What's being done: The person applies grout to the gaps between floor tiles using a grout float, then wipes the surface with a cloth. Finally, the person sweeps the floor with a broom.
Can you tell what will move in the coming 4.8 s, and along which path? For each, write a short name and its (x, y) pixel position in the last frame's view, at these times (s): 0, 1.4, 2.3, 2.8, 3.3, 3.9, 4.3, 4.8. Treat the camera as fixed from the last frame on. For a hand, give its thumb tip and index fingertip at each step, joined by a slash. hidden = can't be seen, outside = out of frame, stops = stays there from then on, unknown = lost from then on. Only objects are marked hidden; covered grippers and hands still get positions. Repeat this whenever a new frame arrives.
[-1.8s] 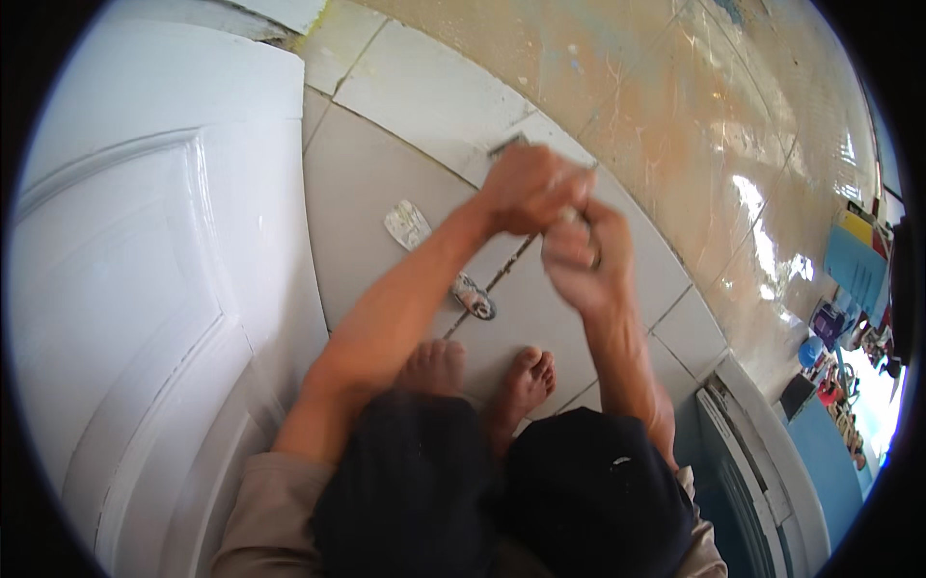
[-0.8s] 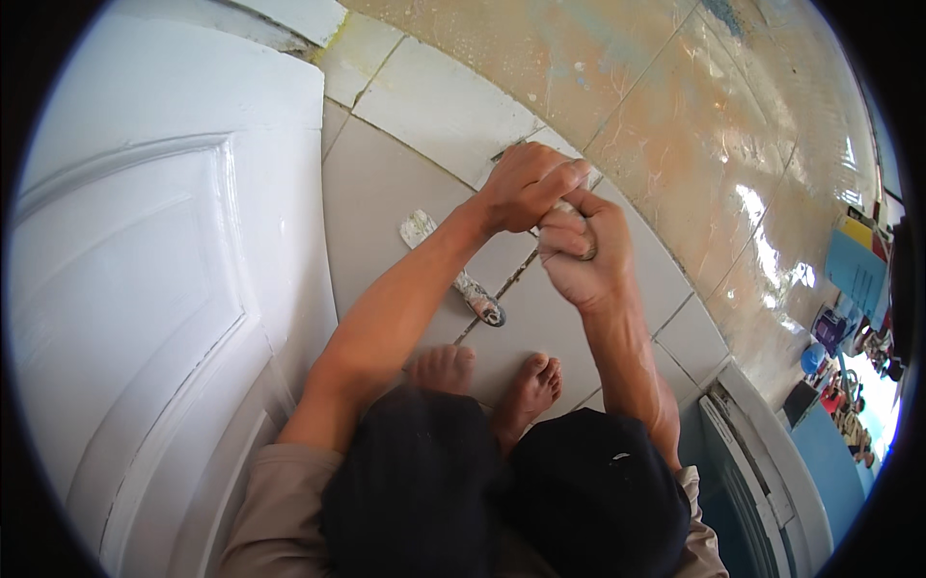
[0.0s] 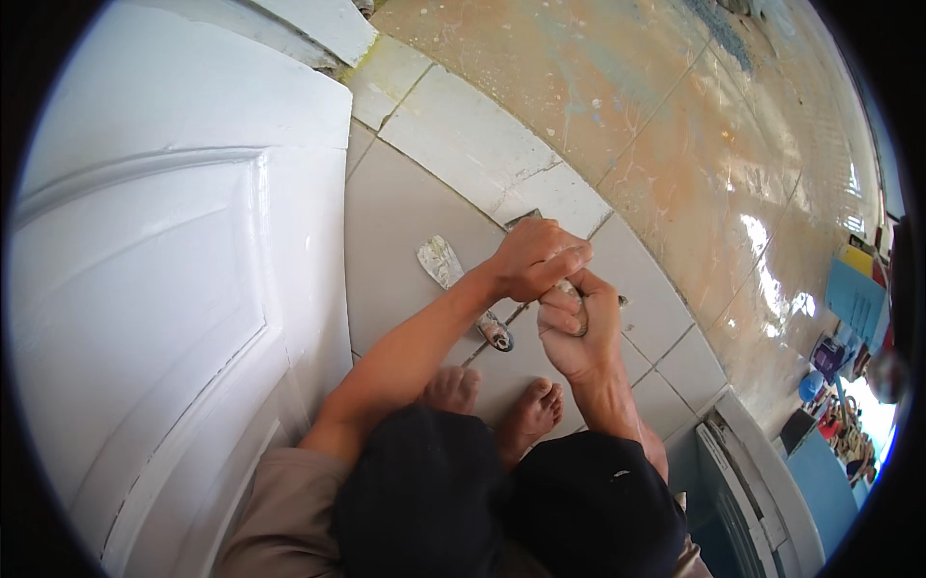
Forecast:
metal putty knife with dark gray blade: (551, 260) (580, 209) (583, 205) (581, 208) (573, 206) (587, 271) (583, 255) (561, 284)
left hand: (586, 258)/(572, 259) (619, 242)/(605, 211) (619, 212)/(599, 221) (616, 207)/(598, 209) (597, 210)/(582, 199) (619, 290)/(606, 273) (605, 265)/(603, 248) (590, 291)/(573, 286)
right hand: (573, 254)/(572, 251) (609, 222)/(610, 212) (605, 217)/(604, 204) (603, 220)/(602, 211) (585, 202)/(585, 195) (610, 274)/(609, 269) (598, 249)/(599, 243) (580, 286)/(576, 289)

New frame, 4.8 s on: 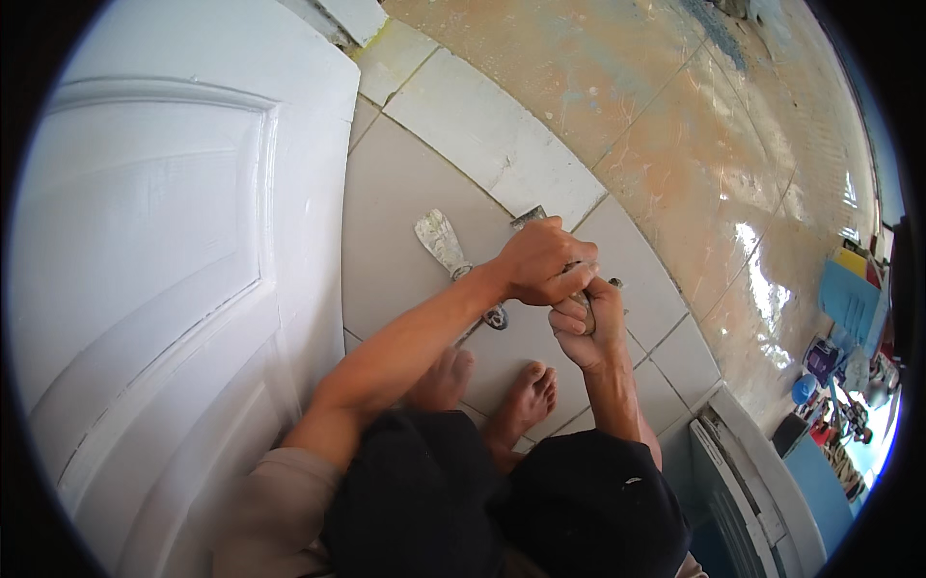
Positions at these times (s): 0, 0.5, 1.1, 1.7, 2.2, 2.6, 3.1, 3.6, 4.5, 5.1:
metal putty knife with dark gray blade: (557, 263) (530, 205) (540, 227) (543, 237) (582, 247) (612, 121) (552, 254) (575, 251) (529, 201) (520, 199)
left hand: (585, 269)/(568, 265) (566, 234)/(551, 217) (576, 231)/(569, 218) (574, 223)/(554, 227) (605, 242)/(619, 199) (502, 221)/(505, 190) (590, 279)/(600, 246) (603, 258)/(591, 257) (545, 181)/(538, 200) (546, 214)/(552, 189)
right hand: (576, 266)/(571, 268) (549, 217)/(546, 212) (562, 228)/(558, 218) (561, 227)/(558, 221) (599, 250)/(589, 252) (616, 131)/(601, 110) (551, 270)/(550, 255) (567, 281)/(571, 274) (537, 231)/(542, 232) (515, 211)/(522, 200)

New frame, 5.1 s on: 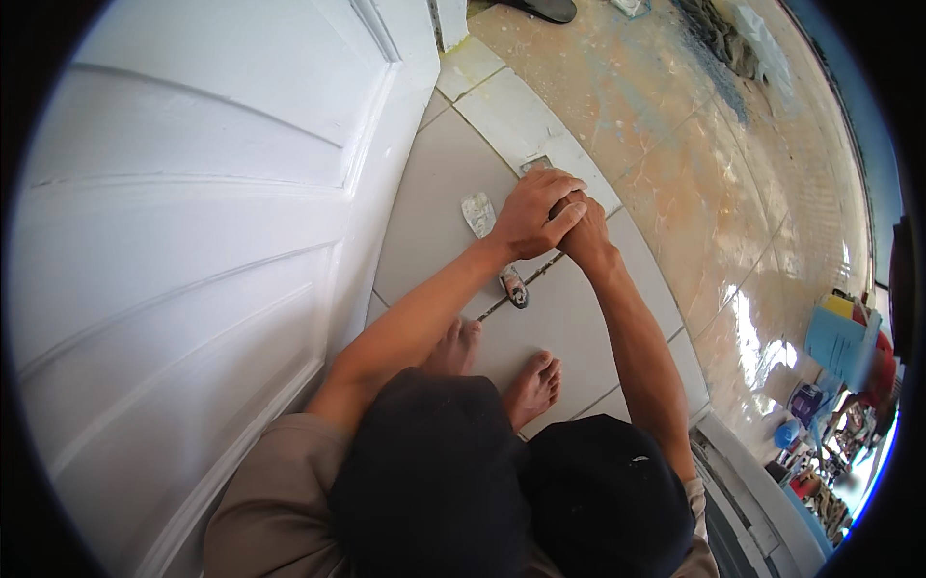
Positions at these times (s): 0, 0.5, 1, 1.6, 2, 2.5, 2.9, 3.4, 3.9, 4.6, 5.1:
metal putty knife with dark gray blade: (554, 199) (629, 250) (576, 246) (594, 251) (593, 255) (585, 225) (586, 224) (583, 219) (573, 197) (554, 180) (544, 186)
left hand: (577, 207)/(583, 190) (628, 226)/(635, 200) (568, 61)/(561, 54) (629, 243)/(621, 226) (638, 247)/(626, 249) (617, 197)/(607, 207) (607, 188)/(603, 195) (609, 177)/(607, 192) (602, 164)/(594, 177) (578, 158)/(575, 170) (557, 166)/(552, 153)
right hand: (546, 213)/(552, 206) (612, 262)/(627, 248) (573, 225)/(560, 222) (578, 249)/(567, 238) (581, 285)/(572, 267) (570, 219)/(570, 226) (567, 201)/(564, 209) (563, 201)/(560, 207) (561, 183)/(558, 188) (539, 173)/(534, 178) (516, 173)/(512, 177)

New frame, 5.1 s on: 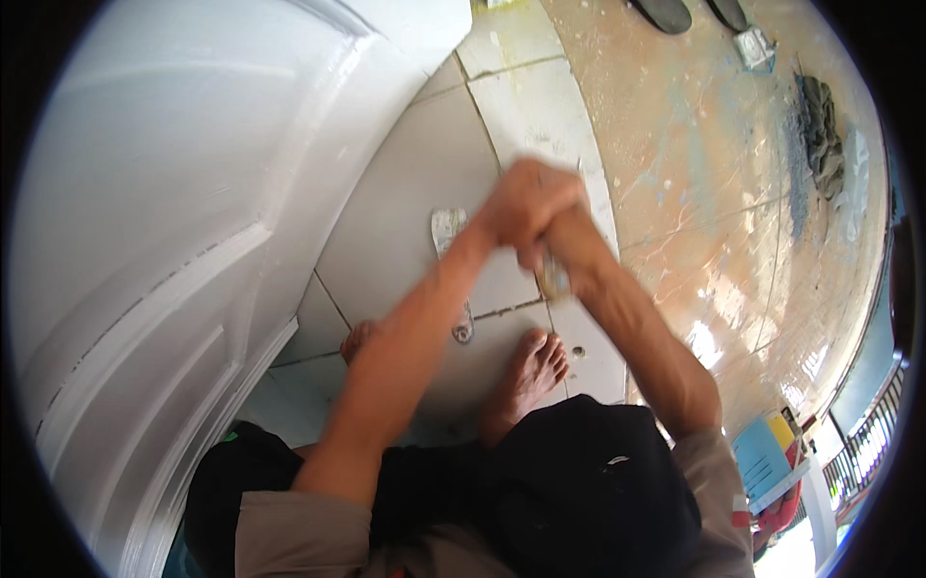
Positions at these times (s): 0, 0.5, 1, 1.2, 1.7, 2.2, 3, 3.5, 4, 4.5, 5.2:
metal putty knife with dark gray blade: (541, 230) (520, 174) (520, 202) (509, 178) (529, 255) (534, 212) (527, 234) (527, 157) (548, 116) (571, 222) (558, 291)
left hand: (567, 219)/(571, 196) (549, 148)/(550, 162) (549, 168)/(549, 159) (540, 149)/(545, 160) (562, 217)/(558, 218) (577, 187)/(584, 173) (571, 211)/(572, 192) (572, 151)/(566, 135) (600, 109)/(580, 114) (614, 222)/(605, 224) (599, 269)/(588, 262)
right hand: (517, 195)/(509, 197) (502, 173)/(490, 171) (499, 166)/(485, 164) (493, 164)/(479, 160) (518, 204)/(507, 206) (531, 168)/(524, 175) (523, 182)/(513, 189) (511, 130)/(502, 133) (525, 109)/(517, 116) (560, 205)/(559, 205) (557, 236)/(549, 222)

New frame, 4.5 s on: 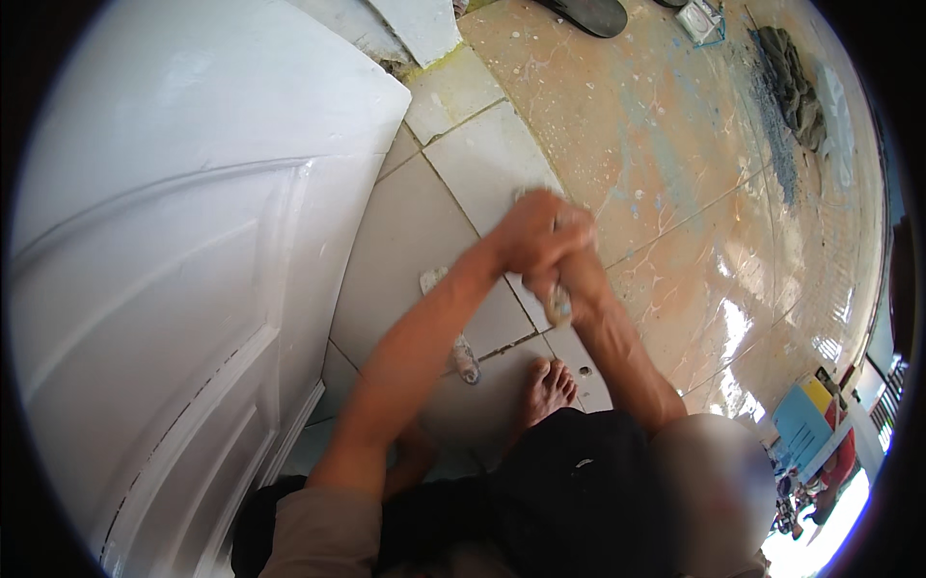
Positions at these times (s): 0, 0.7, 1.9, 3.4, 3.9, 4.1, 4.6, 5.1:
metal putty knife with dark gray blade: (546, 256) (545, 322) (531, 183) (565, 287) (568, 299) (569, 201) (560, 137) (603, 327)
left hand: (583, 249)/(578, 251) (579, 295)/(570, 288) (556, 203)/(554, 159) (604, 266)/(596, 262) (606, 272)/(594, 260) (605, 201)/(598, 176) (594, 120)/(591, 105) (557, 271)/(550, 244)
right hand: (534, 241)/(533, 241) (537, 271)/(527, 259) (507, 154)/(505, 163) (564, 254)/(550, 248) (565, 244)/(552, 252) (550, 167)/(549, 167) (545, 102)/(550, 106) (603, 310)/(580, 305)

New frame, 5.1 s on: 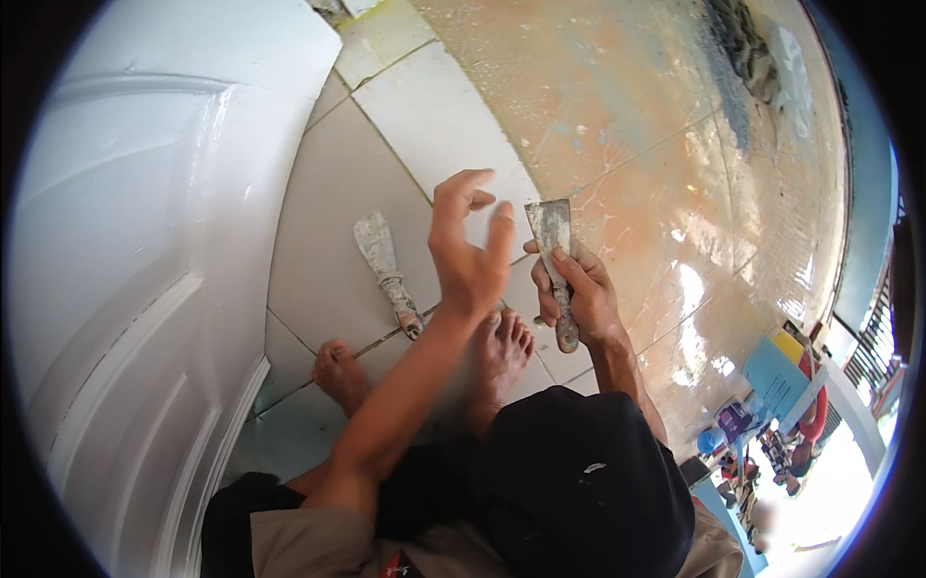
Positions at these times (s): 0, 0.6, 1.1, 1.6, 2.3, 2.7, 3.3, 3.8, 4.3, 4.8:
metal putty knife with dark gray blade: (557, 269) (593, 283) (565, 297) (539, 270) (528, 269) (528, 265) (529, 279) (514, 230) (518, 247) (514, 262)
left hand: (500, 206)/(490, 178) (602, 184)/(590, 201) (585, 253)/(579, 225) (503, 293)/(505, 250) (503, 262)/(504, 237) (508, 255)/(504, 231) (511, 270)/(506, 248) (496, 233)/(491, 207) (498, 245)/(493, 220) (493, 243)/(487, 218)
right hand: (556, 249)/(530, 247) (593, 265)/(569, 258) (556, 279)/(546, 272) (530, 259)/(532, 212) (527, 273)/(522, 229) (524, 266)/(519, 225) (524, 277)/(518, 236) (509, 236)/(502, 203) (511, 246)/(505, 206) (501, 248)/(497, 211)

